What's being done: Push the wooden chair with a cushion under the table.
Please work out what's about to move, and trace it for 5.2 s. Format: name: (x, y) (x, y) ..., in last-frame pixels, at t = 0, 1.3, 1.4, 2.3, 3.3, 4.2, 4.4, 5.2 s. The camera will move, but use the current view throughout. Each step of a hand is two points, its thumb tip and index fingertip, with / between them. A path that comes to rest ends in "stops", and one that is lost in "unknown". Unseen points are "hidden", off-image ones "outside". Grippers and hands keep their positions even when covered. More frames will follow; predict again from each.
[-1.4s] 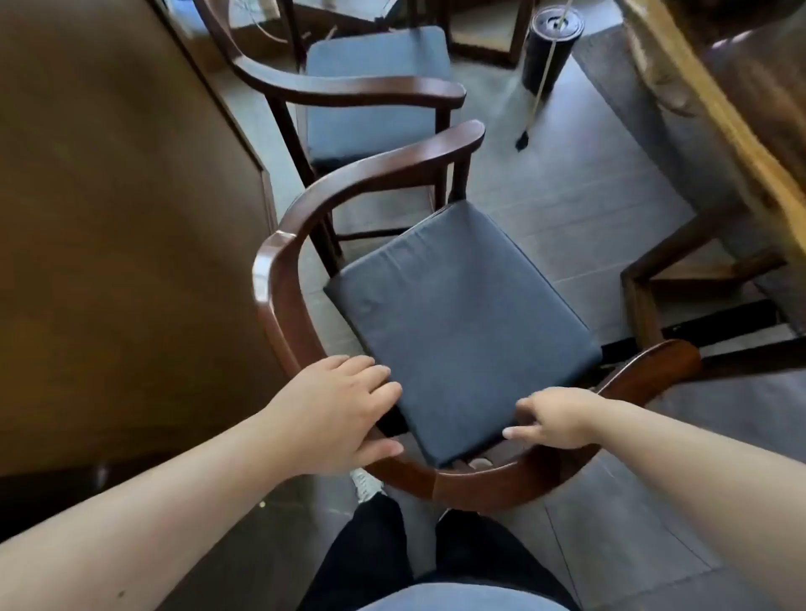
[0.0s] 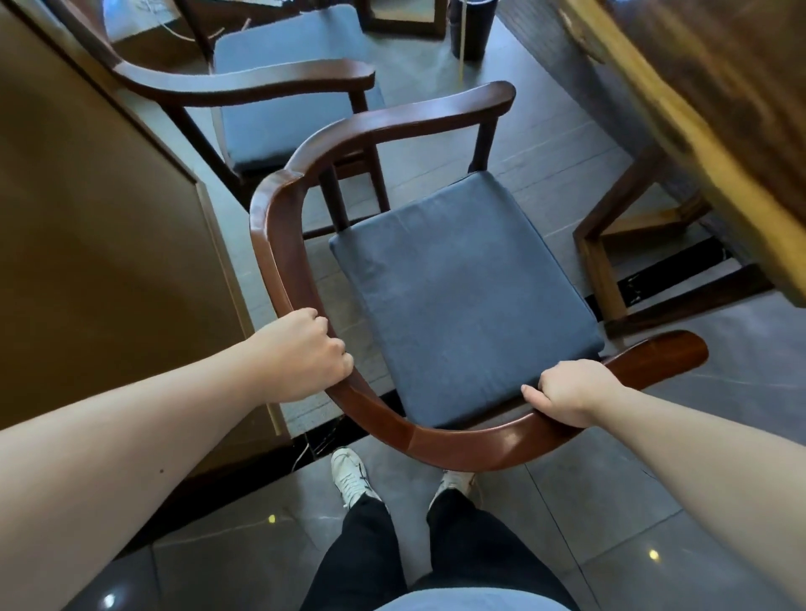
wooden armchair with blue cushion: (460, 300) (423, 281) (431, 275) (426, 220) (469, 221) (490, 228) (487, 221) (511, 220)
left hand: (339, 368)/(339, 358) (267, 312)/(314, 268) (256, 306)/(308, 264) (298, 212)/(312, 220) (340, 247)/(345, 243) (360, 229)/(368, 240) (367, 223)/(378, 225) (387, 241)/(392, 235)
right hand: (520, 382)/(551, 397) (314, 384)/(356, 353) (315, 394)/(352, 365) (343, 344)/(359, 328) (462, 409)/(455, 363) (465, 403)/(465, 374) (461, 385)/(463, 359) (501, 401)/(497, 369)

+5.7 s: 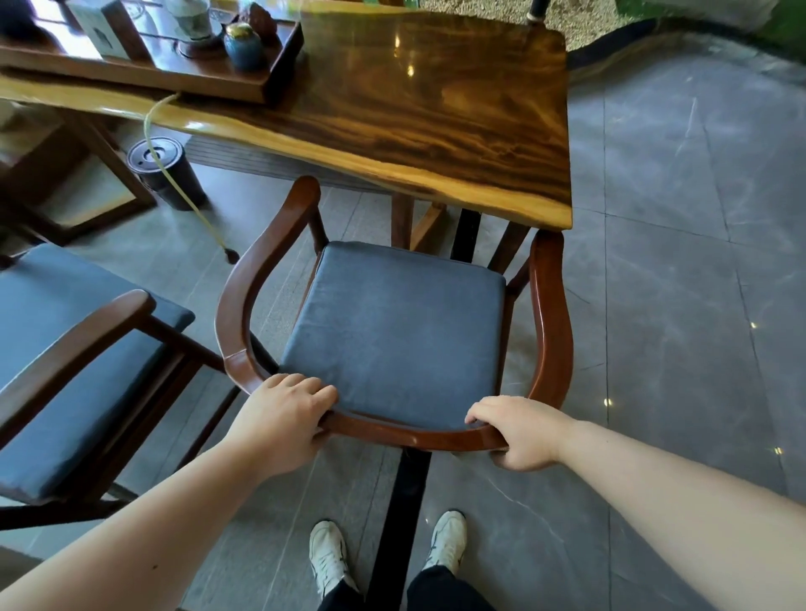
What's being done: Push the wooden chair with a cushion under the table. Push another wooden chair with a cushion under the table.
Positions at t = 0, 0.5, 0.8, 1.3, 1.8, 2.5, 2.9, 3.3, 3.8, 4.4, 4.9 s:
wooden armchair with blue cushion: (397, 330) (409, 294) stops
wooden armchair with blue cushion: (73, 365) (73, 365) (73, 365) (73, 365) (73, 365) (73, 365) (69, 362) (80, 362) (86, 358) (116, 344) (113, 345)
left hand: (324, 444)/(323, 415) (256, 467)/(241, 394) (135, 506)/(97, 447) outside outside outside outside outside outside outside outside
right hand: (493, 454)/(471, 429) (343, 434)/(327, 378) (251, 449)/(210, 383) (86, 433)/(57, 371) outside outside outside outside outside outside/(73, 384) outside/(52, 397)

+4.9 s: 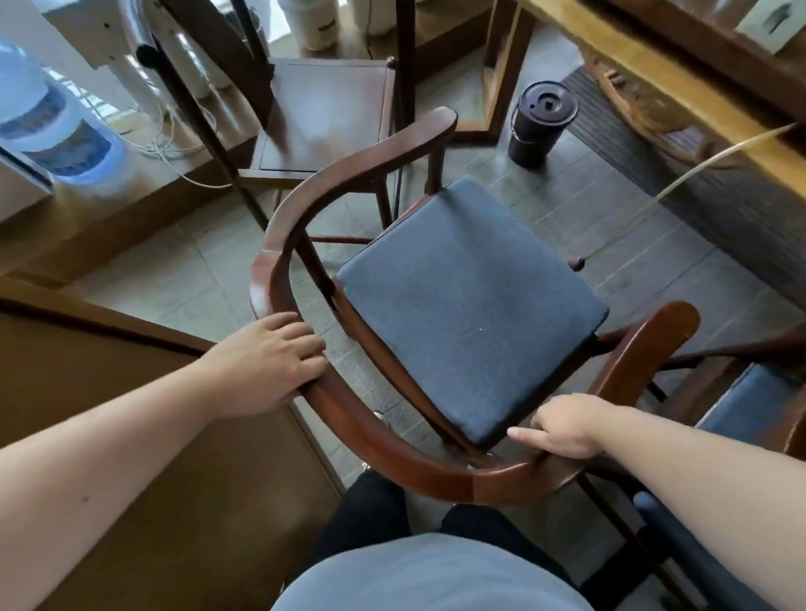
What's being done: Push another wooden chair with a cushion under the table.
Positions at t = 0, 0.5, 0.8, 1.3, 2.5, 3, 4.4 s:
wooden armchair with blue cushion: (466, 309) (459, 306) (470, 306) (510, 302) (546, 300) (542, 288) (584, 275)
left hand: (298, 398)/(318, 372) (306, 369)/(308, 361) (319, 372)/(321, 363) (403, 384)/(402, 368) (446, 372)/(430, 353) (438, 348)/(425, 326) (493, 329)/(511, 304)
right hand: (506, 430)/(544, 443) (487, 438)/(533, 452) (530, 432)/(549, 442) (601, 432)/(617, 442) (502, 450)/(516, 420) (494, 428)/(502, 421) (577, 390)/(594, 387)

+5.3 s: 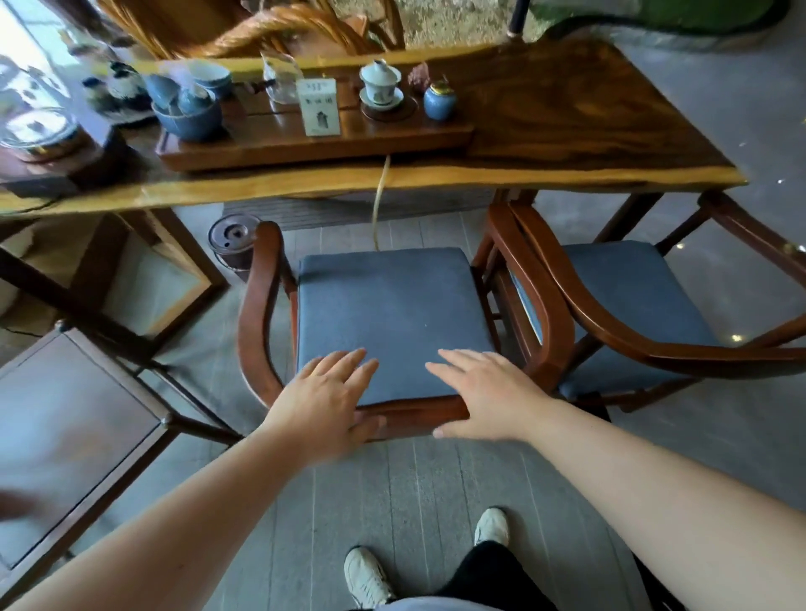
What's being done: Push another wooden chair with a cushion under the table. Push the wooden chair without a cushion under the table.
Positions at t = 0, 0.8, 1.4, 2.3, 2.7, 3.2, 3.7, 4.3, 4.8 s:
wooden chair without cushion: (66, 435) (66, 435) (66, 435) (52, 448) (56, 443) (107, 417) (138, 398) stops
left hand: (381, 418)/(368, 364) (74, 446)/(9, 415) outside outside outside outside outside outside outside
right hand: (430, 429)/(425, 355) (194, 378)/(159, 320) outside/(10, 433) outside outside outside (45, 494)/(33, 478) outside outside

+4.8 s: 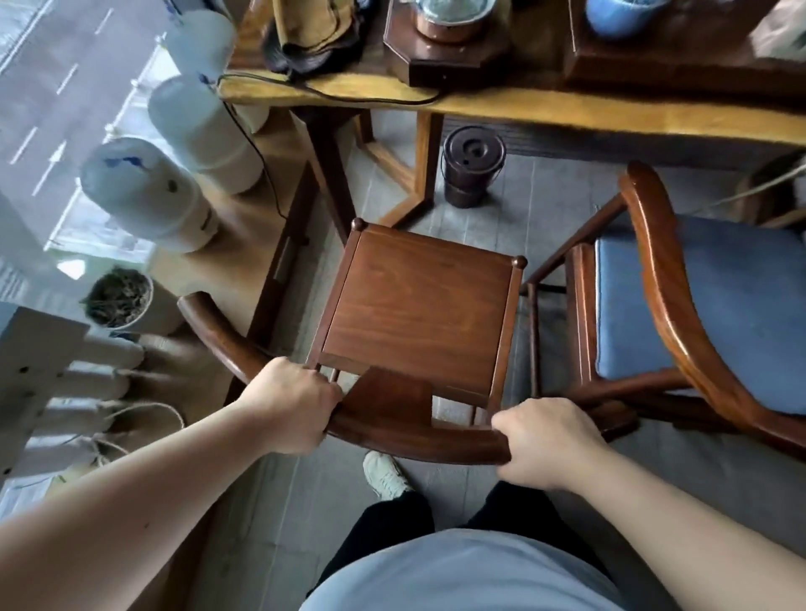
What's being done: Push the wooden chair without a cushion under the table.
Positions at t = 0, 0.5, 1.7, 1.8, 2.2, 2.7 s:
wooden chair without cushion: (416, 317) (408, 301) (461, 285) (458, 283) (464, 287) (462, 291)
left hand: (317, 411)/(324, 405) (302, 371)/(316, 362) (414, 354)/(413, 353) (417, 356)/(414, 353) (421, 361)/(419, 361) (448, 378)/(442, 352)
right hand: (502, 458)/(509, 446) (475, 432)/(474, 421) (572, 384)/(571, 372) (572, 384)/(569, 372) (573, 396)/(568, 381) (564, 403)/(570, 374)

